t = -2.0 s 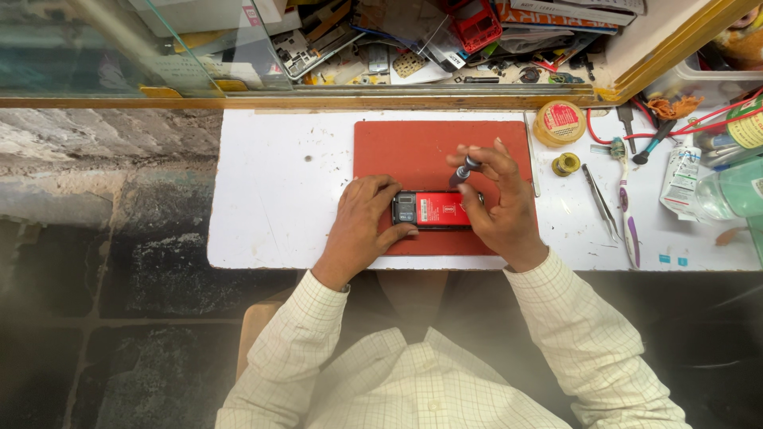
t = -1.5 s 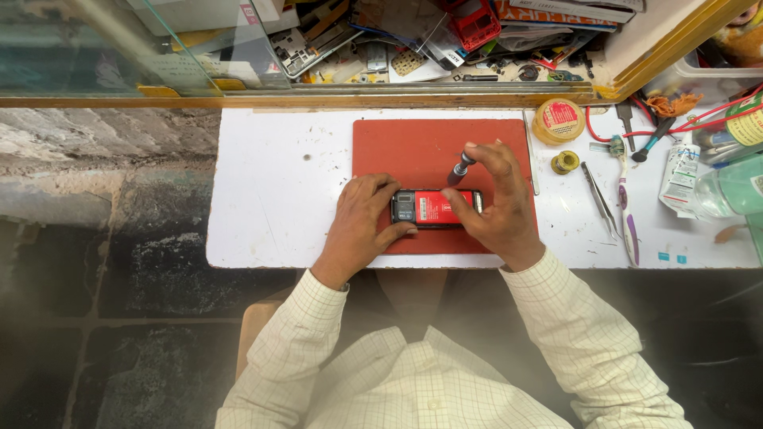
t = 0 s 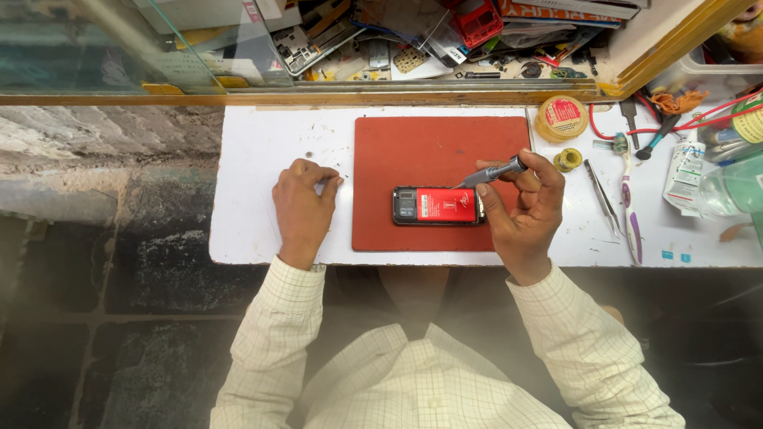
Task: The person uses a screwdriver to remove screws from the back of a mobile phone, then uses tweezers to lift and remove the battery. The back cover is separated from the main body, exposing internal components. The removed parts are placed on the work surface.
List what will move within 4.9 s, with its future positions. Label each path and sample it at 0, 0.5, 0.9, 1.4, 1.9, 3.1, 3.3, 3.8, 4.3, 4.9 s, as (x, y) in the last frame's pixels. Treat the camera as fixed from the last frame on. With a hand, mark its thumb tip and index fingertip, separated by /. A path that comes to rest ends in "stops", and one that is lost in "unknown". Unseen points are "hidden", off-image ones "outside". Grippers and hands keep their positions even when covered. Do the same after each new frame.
grey precision screwdriver: (489, 174) (450, 197) (426, 202) (400, 204) (395, 212) (399, 203) (394, 208) (400, 198) (394, 204) (403, 194)
left hand: (339, 181)/(335, 180) (401, 232)/(390, 186) (405, 230)/(397, 184) (401, 228)/(397, 185) (395, 227)/(395, 186) (403, 226)/(394, 184) (394, 222)/(381, 172) (389, 210)/(388, 176) (394, 206)/(398, 185) (404, 216)/(410, 187)
right hand: (480, 190)/(522, 154) (445, 213)/(477, 176) (420, 217)/(439, 183) (398, 221)/(401, 194) (398, 227)/(387, 200) (393, 218)/(395, 187) (405, 219)/(391, 193) (406, 218)/(400, 178) (449, 221)/(452, 167) (463, 228)/(468, 179)

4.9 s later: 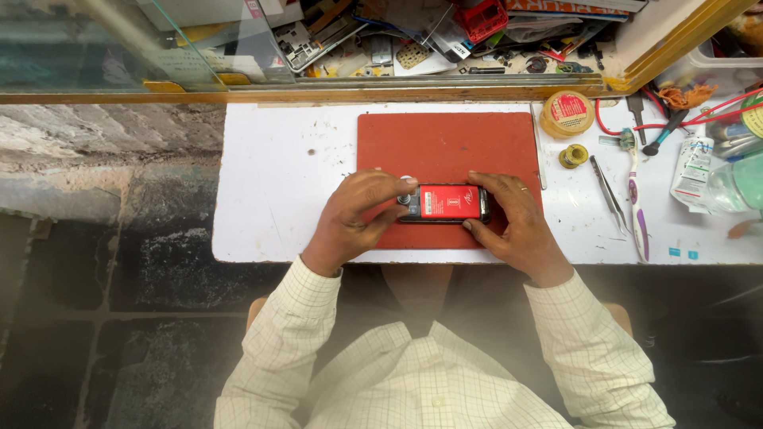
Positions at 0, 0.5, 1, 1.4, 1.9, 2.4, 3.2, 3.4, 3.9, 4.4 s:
grey precision screwdriver: (407, 191) (405, 192) (405, 196) (404, 200) (404, 200) (404, 202) (400, 191) (422, 205) (443, 190) (423, 175)
left hand: (407, 213)/(413, 183) (404, 213)/(410, 183) (407, 219)/(409, 185) (402, 214)/(409, 187) (414, 224)/(413, 182) (409, 223)/(415, 182) (408, 209)/(398, 169) (425, 218)/(414, 171) (408, 229)/(388, 178) (404, 222)/(395, 202)
right hand: (467, 225)/(472, 176) (468, 225)/(472, 177) (468, 224)/(473, 176) (467, 225)/(471, 177) (468, 224)/(472, 176) (468, 224)/(470, 177) (468, 221)/(476, 176) (447, 232)/(456, 186) (440, 195)/(443, 181) (419, 181)/(422, 164)

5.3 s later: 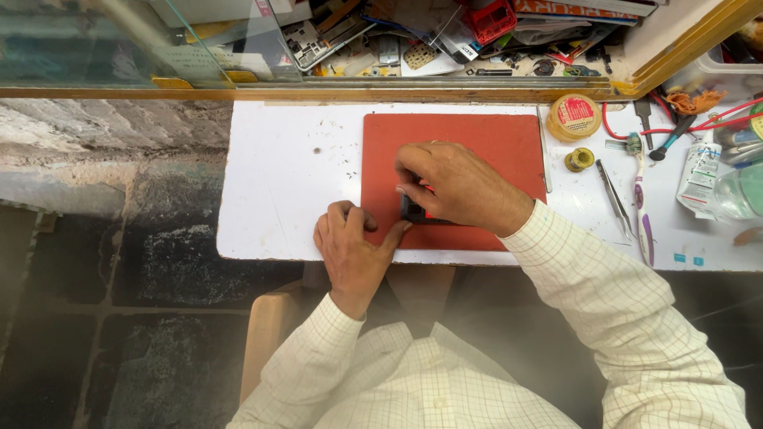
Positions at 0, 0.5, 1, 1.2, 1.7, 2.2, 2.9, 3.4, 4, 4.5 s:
black phone with red battery: (417, 211) (437, 215) (442, 211) (442, 212) (441, 216) (426, 212) (445, 207) stops
grey precision screwdriver: (408, 181) (409, 177) (408, 172) (408, 170) (411, 173) (415, 183) (434, 170) (429, 167) (402, 166) (414, 165)
left hand: (403, 225)/(372, 230) (405, 224)/(371, 228) (404, 224)/(372, 227) (407, 225)/(373, 228) (407, 225)/(374, 228) (407, 226)/(374, 228) (397, 194)/(394, 187) (354, 182)/(349, 180) (417, 222)/(400, 193) (416, 216)/(396, 193)
right hand: (402, 191)/(414, 179) (407, 192)/(397, 175) (401, 170)/(411, 162) (397, 187)/(402, 153) (401, 191)/(404, 156) (418, 192)/(405, 177) (437, 181)/(435, 163) (427, 175)/(429, 158) (394, 179)/(409, 159) (403, 168)/(400, 156)

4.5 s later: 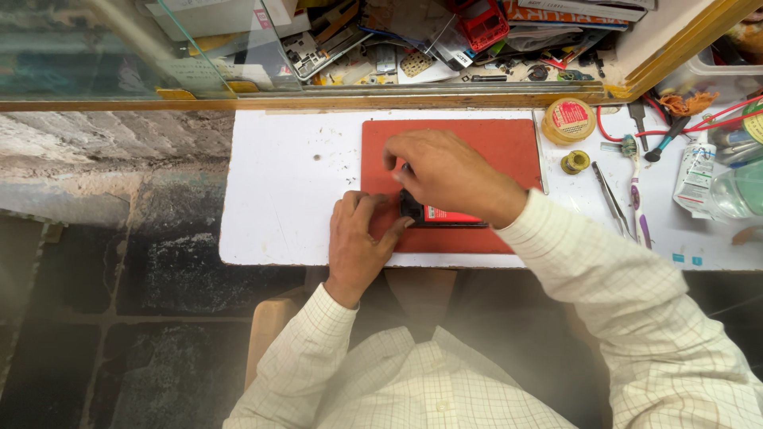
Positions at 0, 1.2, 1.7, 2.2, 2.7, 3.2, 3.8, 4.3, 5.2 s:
grey precision screwdriver: (405, 170) (403, 172) (420, 179) (429, 183) (430, 212) (428, 210) (426, 204) (428, 191) (586, 202)
left hand: (409, 220)/(389, 198) (411, 225)/(393, 200) (403, 217)/(386, 193) (382, 195)/(378, 191) (351, 187)/(345, 177) (349, 187)/(345, 179) (356, 192)/(355, 177) (391, 205)/(390, 198) (350, 207)/(314, 165)
right hand: (394, 173)/(391, 162) (391, 184)/(396, 150) (425, 184)/(419, 173) (435, 192)/(430, 176) (429, 221)/(425, 203) (427, 221)/(420, 201) (426, 215)/(418, 192) (436, 203)/(431, 180) (580, 205)/(594, 209)

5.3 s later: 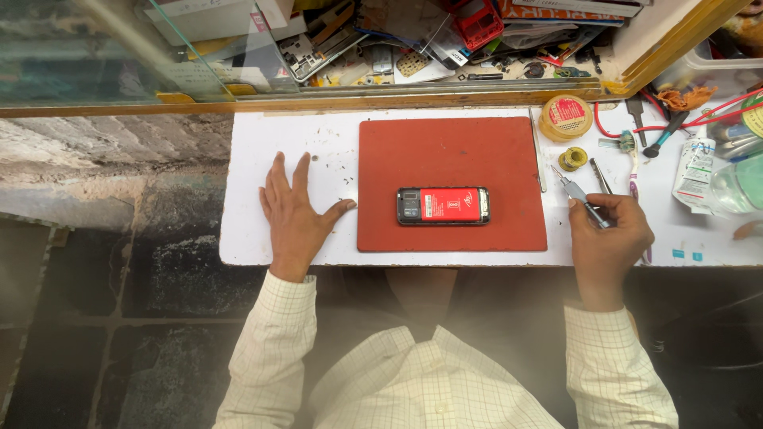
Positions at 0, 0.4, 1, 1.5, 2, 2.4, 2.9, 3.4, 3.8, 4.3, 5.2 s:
grey precision screwdriver: (579, 198) (568, 191) (569, 190) (566, 186) (566, 187) (494, 195) (348, 194) (347, 188) (342, 182) stops
left hand: (353, 205)/(304, 157) (352, 183)/(306, 144) (334, 193)/(302, 159) (339, 181)/(292, 135) (311, 175)/(290, 148) (395, 224)/(386, 211) (355, 193)/(349, 193) (355, 183)/(342, 182) (332, 177)/(323, 173) (399, 238)/(387, 202) (420, 211)/(408, 157)
right hand: (575, 202)/(589, 205) (561, 199)/(577, 196) (561, 197)/(580, 188) (558, 196)/(576, 182) (562, 195)/(573, 185) (494, 216)/(498, 200) (380, 250)/(380, 226) (408, 258)/(404, 246) (449, 244)/(447, 236) (495, 221)/(509, 181) (465, 222)/(477, 182)

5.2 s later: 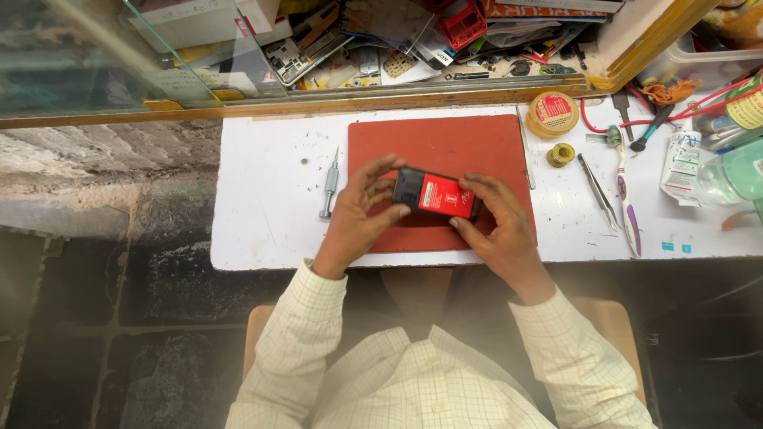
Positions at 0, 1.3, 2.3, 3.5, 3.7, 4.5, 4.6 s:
black phone with red battery: (435, 194) (420, 170) stops
metal tweezers: (597, 191) (597, 191) (611, 167) (428, 204) (421, 204) (454, 204) (454, 196)
left hand: (407, 211)/(393, 158) (387, 136)/(436, 149) (388, 138)/(437, 152) (386, 142)/(437, 153) (385, 142)/(435, 156) (394, 143)/(440, 156) (395, 142)/(441, 157)
right hand: (452, 221)/(462, 181) (593, 186)/(605, 176) (604, 182)/(613, 171) (441, 199)/(439, 180) (430, 194)/(428, 178) (449, 197)/(440, 193) (477, 188)/(464, 181)

